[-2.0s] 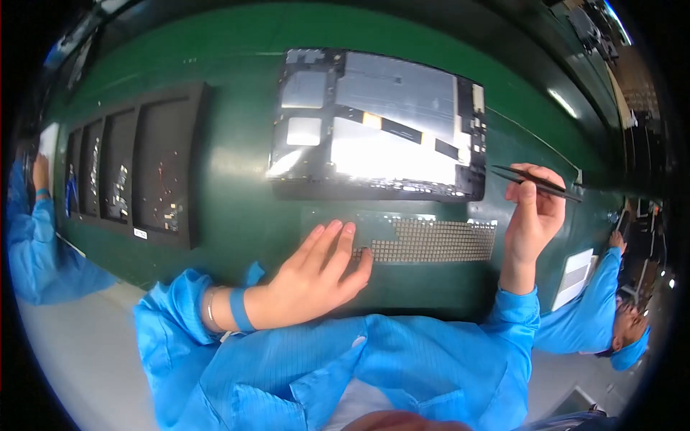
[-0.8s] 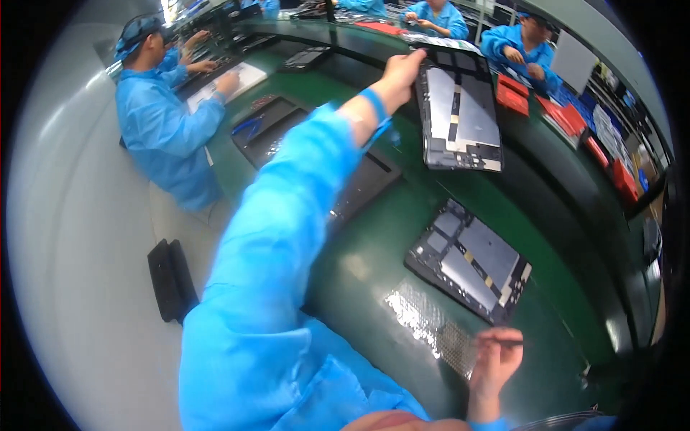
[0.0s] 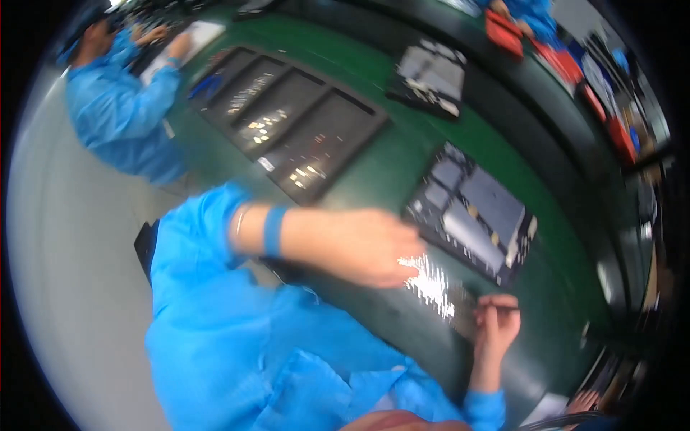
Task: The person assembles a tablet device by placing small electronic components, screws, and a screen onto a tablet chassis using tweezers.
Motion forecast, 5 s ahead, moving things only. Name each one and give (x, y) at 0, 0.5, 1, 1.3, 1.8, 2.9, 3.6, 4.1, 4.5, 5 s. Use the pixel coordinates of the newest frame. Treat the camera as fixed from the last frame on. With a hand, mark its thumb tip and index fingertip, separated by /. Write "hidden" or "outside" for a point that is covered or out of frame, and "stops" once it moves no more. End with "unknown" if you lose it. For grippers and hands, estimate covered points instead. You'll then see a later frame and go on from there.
black tweezers: (497, 307) (482, 294) (472, 297) (469, 298) (495, 265) (466, 299) (499, 256) (495, 256) (465, 301) (458, 313)
left hand: (391, 279)/(407, 267) (400, 318)/(429, 300) (404, 322)/(426, 294) (405, 322)/(426, 294) (401, 321)/(421, 293) (399, 318)/(417, 292) (400, 319)/(416, 295) (401, 318)/(418, 296) stops
right hand: (489, 307)/(496, 301) (463, 295)/(472, 284) (451, 297)/(458, 286) (448, 298)/(457, 288) (474, 268)/(487, 252) (444, 298)/(453, 288) (480, 256)/(490, 244) (478, 256)/(487, 244) (443, 302)/(453, 292) (438, 308)/(449, 297)

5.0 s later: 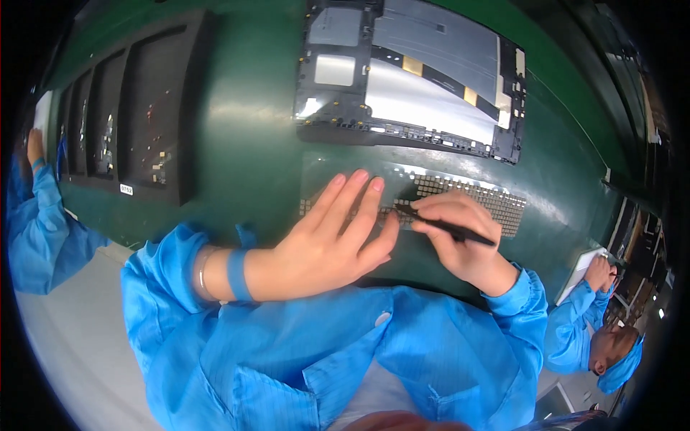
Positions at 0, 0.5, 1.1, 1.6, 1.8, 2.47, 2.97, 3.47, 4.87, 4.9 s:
black tweezers: (446, 226) (528, 149) (533, 163) (449, 205) (443, 223) (538, 153) (486, 206) (440, 214) outside outside
left hand: (380, 255)/(390, 217) (379, 255)/(384, 217) (378, 253)/(386, 218) (377, 250)/(385, 217) (373, 253)/(382, 214) (373, 251)/(377, 214) (374, 251)/(378, 214) (376, 250)/(378, 211) (375, 244)/(364, 224) (375, 244)/(363, 223)
right hand: (416, 225)/(424, 210) (507, 149)/(514, 133) (503, 160)/(514, 144) (418, 216)/(423, 198) (413, 224)/(421, 212) (518, 153)/(526, 138) (453, 205)/(463, 188) (409, 219)/(418, 202) outside outside

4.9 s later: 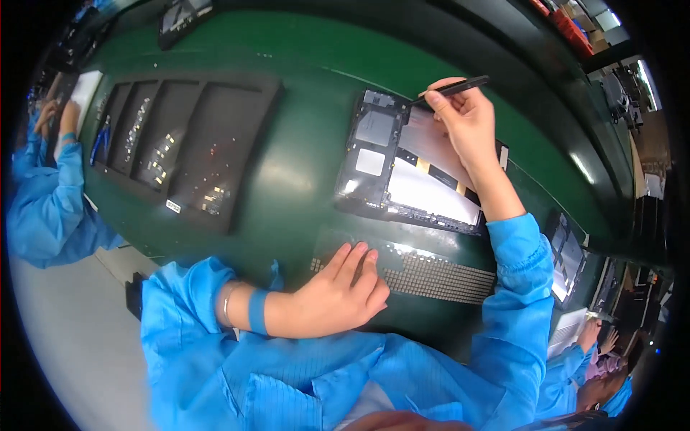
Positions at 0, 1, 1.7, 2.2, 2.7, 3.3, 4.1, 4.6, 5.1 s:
black tweezers: (451, 88) (597, 251) (583, 264) (543, 183) (502, 267) (480, 322) (528, 324) (526, 380) (520, 335)
tablet chassis with screen: (423, 165) (435, 127) (342, 17) (329, 50) stops
tablet chassis with screen: (566, 259) (557, 254) (549, 240) (466, 167) (438, 183) stops
clear sheet of small adhesive pads: (405, 269) (405, 269) (405, 269) (405, 269) (435, 264) (448, 313) (459, 314) (486, 312) (341, 277)
left hand: (376, 299)/(370, 281) (447, 190)/(477, 189) (307, 56)/(356, 32) (318, 237)/(324, 226) (392, 319)/(420, 286) (393, 317)/(419, 301) (427, 308)/(451, 318) (445, 380)/(471, 367) (373, 326)/(394, 281)
right hand: (429, 94)/(432, 90) (597, 243)/(598, 238) (588, 265)/(588, 259) (542, 182)/(539, 173) (477, 271)/(485, 256) (463, 330)/(466, 318) (525, 324)/(528, 313) (529, 382)/(531, 373) (518, 335)/(521, 326)

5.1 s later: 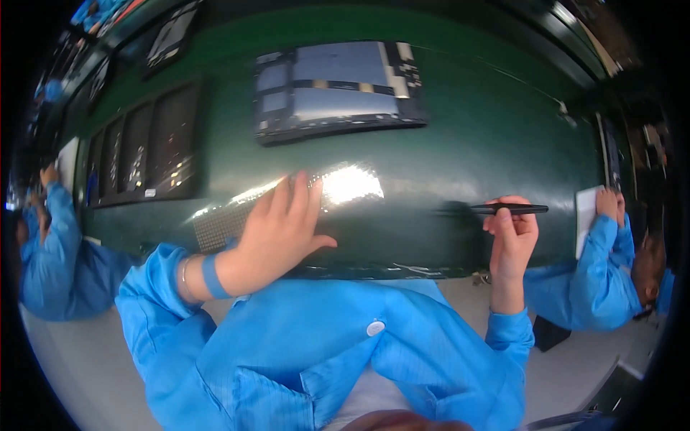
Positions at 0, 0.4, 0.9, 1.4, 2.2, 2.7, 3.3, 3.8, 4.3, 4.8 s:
black tweezers: (507, 209) (418, 152) (415, 161) (411, 176) (355, 106) (400, 135) (422, 139) (363, 191) (399, 168) (403, 167)
black compartment tray: (140, 148) (140, 148) (140, 148) (140, 148) (140, 148) (140, 148) (128, 158) (132, 169) (121, 213) (118, 193)
left hand: (327, 244)/(319, 185) (355, 224)/(356, 178) unknown
right hand: (502, 209)/(503, 199) (401, 167)/(402, 152) (391, 177)/(394, 161) (390, 187)/(393, 167) (339, 120)/(339, 106) (387, 150)/(385, 132) (409, 147)/(411, 134) (353, 216)/(348, 200) (389, 187)/(387, 172) (393, 185)/(390, 168)

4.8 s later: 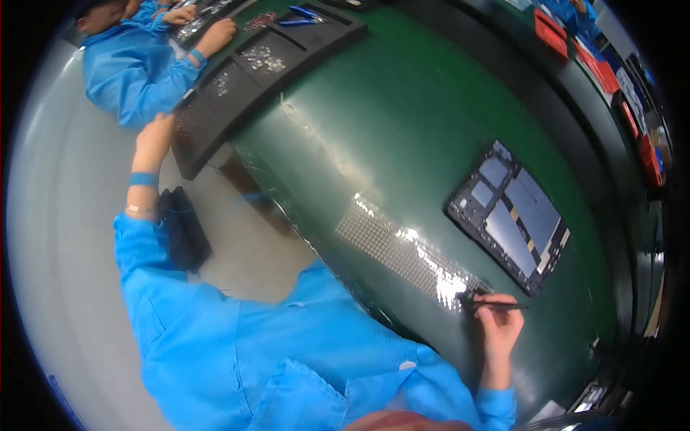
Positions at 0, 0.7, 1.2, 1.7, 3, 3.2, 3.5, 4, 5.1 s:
black tweezers: (496, 305) (513, 310) (521, 307) (505, 300) (526, 259) (526, 260) (524, 289) (505, 292) (536, 307)
clear sheet of small adhesive pads: (405, 253) (405, 253) (398, 243) (400, 231) (393, 232) stops
black compartment tray: (257, 78) (278, 74) stops
left hand: (168, 134)/(172, 117) (428, 322)/(463, 308) (434, 321)/(473, 297) (437, 314)/(469, 287) (440, 309)/(470, 278) stops
right hand: (480, 310)/(488, 298) (498, 308)/(510, 298) (505, 305)/(515, 295) (487, 296)/(497, 287) (507, 255)/(518, 244) (507, 257)/(519, 247) (504, 287)/(520, 277) (486, 286)/(496, 279) (514, 299)/(529, 292)

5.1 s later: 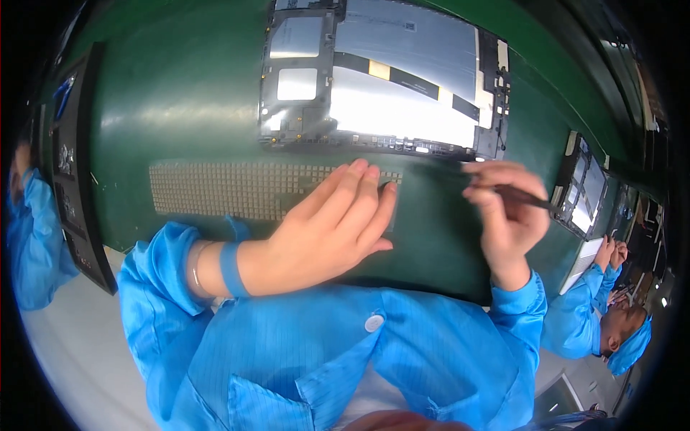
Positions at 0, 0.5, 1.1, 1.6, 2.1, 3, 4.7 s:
black tweezers: (512, 194) (457, 188) (526, 161) (528, 188) (452, 179) outside hidden
tablet chassis with screen: (385, 75) (385, 75) (385, 75) (385, 75) (385, 75) (385, 75) outside
tablet chassis with screen: (582, 185) (582, 185) (582, 185) (582, 185) (582, 185) (582, 185) (568, 161)
right hand: (469, 193)/(489, 174) (424, 192)/(433, 173) (505, 159)/(515, 146) (497, 184)/(513, 170) (420, 184)/(427, 166) outside (603, 189)/(602, 189)

